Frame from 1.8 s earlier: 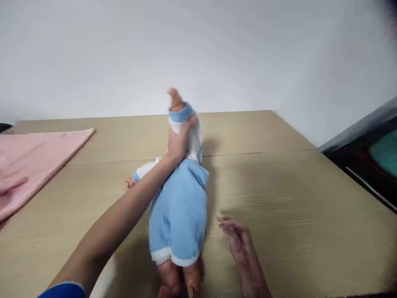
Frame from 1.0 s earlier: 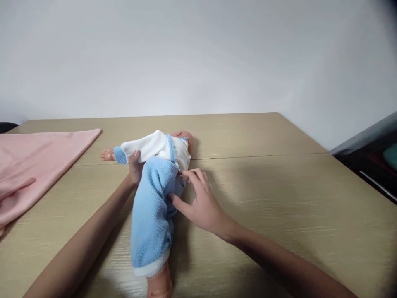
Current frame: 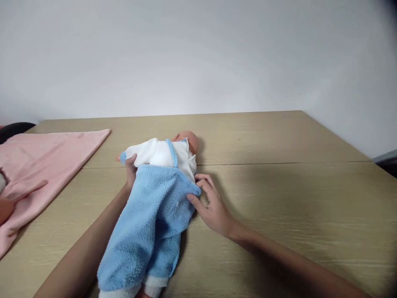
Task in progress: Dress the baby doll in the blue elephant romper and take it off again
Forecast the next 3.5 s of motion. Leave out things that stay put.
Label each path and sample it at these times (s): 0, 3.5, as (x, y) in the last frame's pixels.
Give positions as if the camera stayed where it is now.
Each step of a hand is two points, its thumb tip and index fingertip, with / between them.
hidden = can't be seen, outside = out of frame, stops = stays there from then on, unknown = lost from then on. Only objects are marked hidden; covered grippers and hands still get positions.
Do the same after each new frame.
baby doll in white clothes: (163, 172) (210, 187)
blue elephant romper: (152, 219) (205, 218)
left hand: (137, 154)/(147, 151) (186, 172)/(183, 166)

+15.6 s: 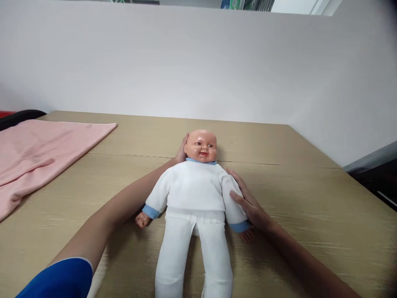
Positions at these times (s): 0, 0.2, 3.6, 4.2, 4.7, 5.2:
baby doll in white clothes: (195, 207) (196, 188) stops
left hand: (187, 132)/(207, 140) (187, 125)/(205, 132) outside outside outside outside
right hand: (230, 191)/(227, 170) (230, 190)/(230, 169) outside unknown

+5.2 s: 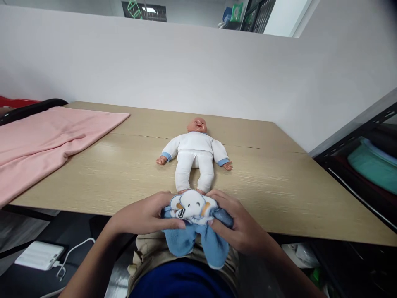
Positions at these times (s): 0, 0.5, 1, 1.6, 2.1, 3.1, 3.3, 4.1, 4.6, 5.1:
blue elephant romper: (197, 227) (186, 252) (185, 246) (191, 245) (191, 222) (195, 213) (195, 212) (194, 199) (200, 190) (205, 192)
left hand: (188, 226)/(190, 211) (166, 279)/(170, 249) (175, 228)/(186, 228) (172, 231)/(189, 222) (180, 234)/(193, 216) (179, 204)/(178, 202) (177, 200)/(176, 202) (174, 194)/(177, 183) (179, 187)/(180, 182) (193, 169)/(192, 161)
right hand: (207, 221)/(203, 213) (197, 231)/(186, 209) (197, 244)/(179, 217) (201, 260)/(174, 233) (190, 252)/(174, 208) (184, 213)/(182, 194) (187, 203)/(184, 198) (190, 199)/(186, 191) (192, 187)/(191, 178) (220, 174)/(217, 176)

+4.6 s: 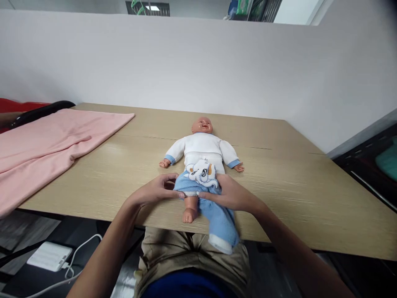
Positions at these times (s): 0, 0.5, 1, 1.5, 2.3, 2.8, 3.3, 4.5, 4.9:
blue elephant romper: (209, 197) (216, 200) (224, 203) (221, 205) (219, 197) (222, 199) (225, 198) (226, 206) (224, 195)
left hand: (186, 194)/(187, 188) (202, 175)/(200, 165) (221, 186)/(224, 181) (212, 195)/(212, 194) (213, 194)/(211, 193) (209, 208)/(213, 202) (228, 201)/(226, 199) (221, 205)/(224, 192) (222, 194)/(226, 182)
right hand: (201, 194)/(199, 183) (233, 181)/(228, 182) (243, 196)/(235, 197) (236, 222)/(228, 212) (231, 200)/(221, 202) (228, 214)/(220, 208) (234, 196)/(230, 185) (235, 207)/(232, 199) (234, 204)/(241, 194)

